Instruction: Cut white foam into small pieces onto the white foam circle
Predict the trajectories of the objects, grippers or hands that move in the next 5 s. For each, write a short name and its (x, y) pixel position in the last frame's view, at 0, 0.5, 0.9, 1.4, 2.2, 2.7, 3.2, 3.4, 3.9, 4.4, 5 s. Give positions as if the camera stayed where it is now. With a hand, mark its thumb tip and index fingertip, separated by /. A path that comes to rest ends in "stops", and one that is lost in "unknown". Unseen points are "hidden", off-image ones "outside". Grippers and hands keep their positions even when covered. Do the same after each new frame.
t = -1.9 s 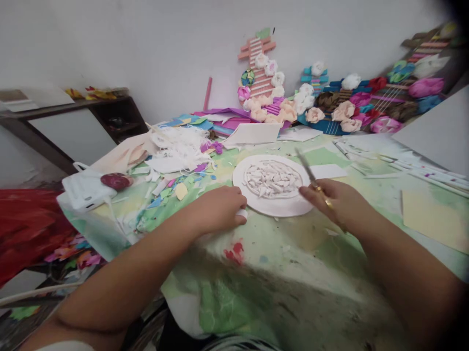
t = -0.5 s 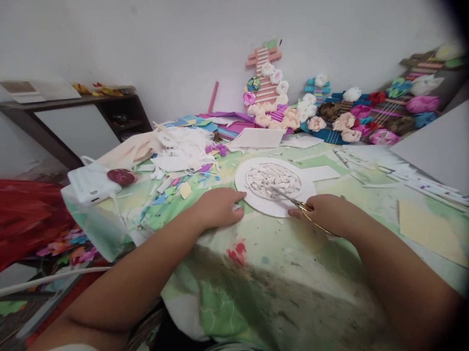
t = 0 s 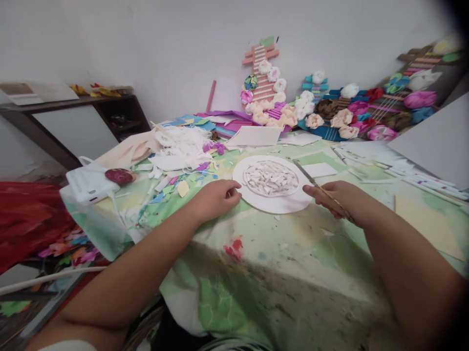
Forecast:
gold-handled scissors: (318, 188) (310, 190) (303, 191) (299, 194) (301, 196) (296, 194) (293, 193) (296, 191) (297, 195) stops
small white foam piece: hidden (263, 163) (282, 176) (277, 178) (279, 181) (272, 177) (272, 183) (271, 179) (267, 178) (263, 173) (269, 170)
left hand: (239, 195)/(242, 189) (268, 170)/(267, 160) (284, 176)/(282, 178) (285, 182)/(283, 187) (286, 184)/(282, 193) (280, 182)/(275, 188) (275, 184)/(273, 188) (272, 182)/(270, 186) (270, 179)/(262, 182) (264, 175)/(259, 178) (272, 172)/(270, 178)
right hand: (304, 189)/(318, 207) (297, 191)/(309, 202) (290, 197)/(306, 205) (286, 201)/(302, 209) (287, 202)/(304, 211) (284, 199)/(304, 212) (283, 200)/(303, 210) (286, 201)/(304, 208) (289, 203)/(307, 212) stops

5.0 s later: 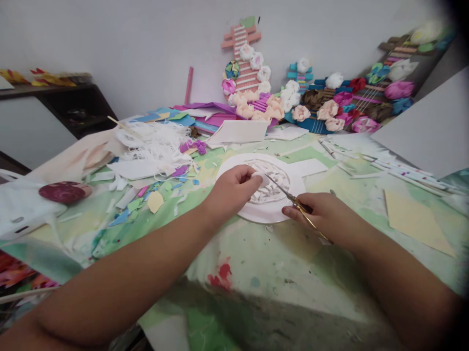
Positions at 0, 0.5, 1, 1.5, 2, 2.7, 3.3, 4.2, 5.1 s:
gold-handled scissors: (295, 201) (295, 202) (295, 203) (294, 202) (300, 191) (297, 199) (292, 202) (291, 202) (296, 199)
small white foam piece: (258, 175) (262, 177) (261, 178) hidden hidden (267, 180) (271, 187) (269, 187) (263, 175)
left hand: (262, 178)/(260, 185) (258, 181)/(262, 182) (257, 181)/(260, 178) (255, 186)/(251, 189) (253, 173)/(254, 175) (266, 179)/(267, 190) (273, 192)/(272, 206) (269, 191)/(264, 207) (266, 179)/(260, 193)
right hand: (286, 210)/(306, 220) (284, 210)/(305, 225) (285, 209)/(303, 227) (283, 206)/(306, 222) (287, 198)/(308, 210) (286, 211)/(309, 220) (280, 213)/(297, 216) (278, 211)/(296, 217) (284, 209)/(303, 216)

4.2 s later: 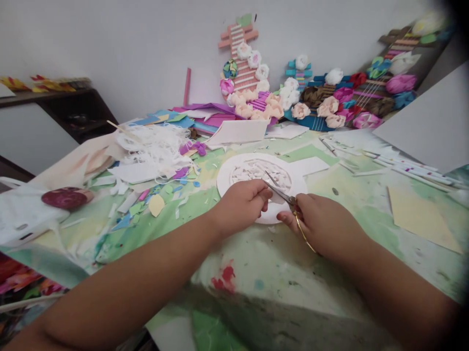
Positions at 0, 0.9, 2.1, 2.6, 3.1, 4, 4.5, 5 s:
gold-handled scissors: (292, 203) (297, 199) (298, 203) (299, 208) (297, 207) (301, 199) (299, 200) (293, 203)
small white foam piece: (270, 188) (264, 176) (266, 181) (264, 182) (264, 184) (263, 183) (266, 178) (271, 191)
left hand: (270, 192)/(265, 208) (267, 180)/(261, 194) (270, 185)/(263, 198) (269, 182)/(263, 194) (265, 181)/(261, 194) (260, 181)/(260, 189) (268, 180)/(270, 181) (275, 195)/(276, 201)
right hand: (280, 212)/(298, 218) (286, 210)/(305, 216) (289, 212)/(307, 224) (288, 212)/(307, 232) (286, 209)/(306, 231) (289, 201)/(308, 221) (288, 209)/(306, 220) (281, 214)/(300, 219)

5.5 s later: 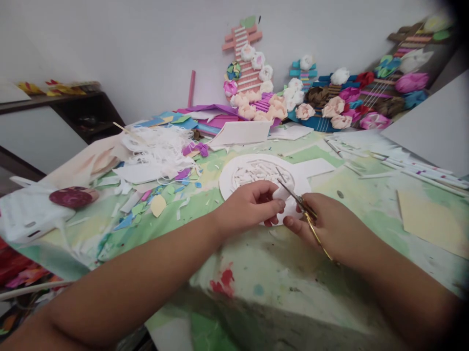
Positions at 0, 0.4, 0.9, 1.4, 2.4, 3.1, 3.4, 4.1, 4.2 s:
gold-handled scissors: (303, 207) (300, 212) (304, 210) (304, 215) (298, 209) (304, 194) (303, 201) (299, 206) (298, 205)
small white foam piece: (280, 195) (278, 196) (278, 195) (278, 197) (277, 196) (284, 203) (271, 186) stops
left hand: (286, 204)/(283, 207) (284, 203)/(282, 212) (284, 201)/(282, 212) (283, 203)/(282, 216) (279, 199)/(275, 212) (282, 209)/(282, 216) (273, 193)/(269, 205) (279, 192)/(276, 204) (280, 192)/(278, 203)
right hand: (284, 220)/(303, 222) (284, 231)/(302, 227) (289, 229)/(306, 225) (289, 234)/(311, 234) (286, 223)/(308, 235) (288, 207)/(296, 214) (292, 211)/(316, 223) (286, 216)/(308, 225) (286, 216)/(306, 226)

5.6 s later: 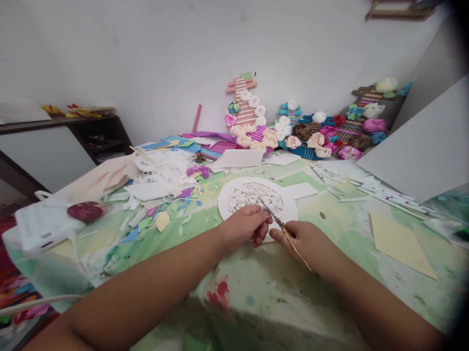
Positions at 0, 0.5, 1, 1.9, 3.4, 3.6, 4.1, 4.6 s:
gold-handled scissors: (283, 228) (283, 226) (276, 220) (279, 219) (285, 217) (281, 222) (279, 225) (276, 223)
small white foam piece: (268, 214) (269, 214) (265, 212) (263, 211) (260, 206) stops
left hand: (270, 213)/(270, 222) (268, 212)/(270, 221) (263, 209)/(266, 215) (264, 211)/(265, 216) (260, 206)/(263, 213) (259, 203)/(259, 216) (261, 206)/(258, 221) (258, 203)/(257, 212)
right hand: (271, 233)/(291, 247) (270, 230)/(288, 244) (265, 223)/(283, 239) (268, 221)/(287, 238) (275, 226)/(292, 233) (271, 234)/(287, 236) (269, 234)/(283, 244) (265, 226)/(281, 241)

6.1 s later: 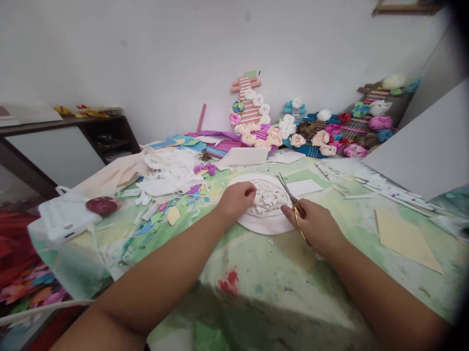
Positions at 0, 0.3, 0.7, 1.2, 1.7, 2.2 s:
gold-handled scissors: (295, 203) (295, 205) (295, 207) (299, 204) (340, 190) (326, 195)
left hand: (255, 194)/(257, 193) (254, 194)/(258, 191) (257, 211)/(256, 213) (255, 198)/(259, 189) (235, 179)/(239, 181) (203, 161)/(201, 157)
right hand: (284, 209)/(300, 221) (284, 209)/(300, 221) (284, 211)/(300, 223) (290, 206)/(304, 219) (325, 194)/(328, 201) (314, 196)/(316, 206)

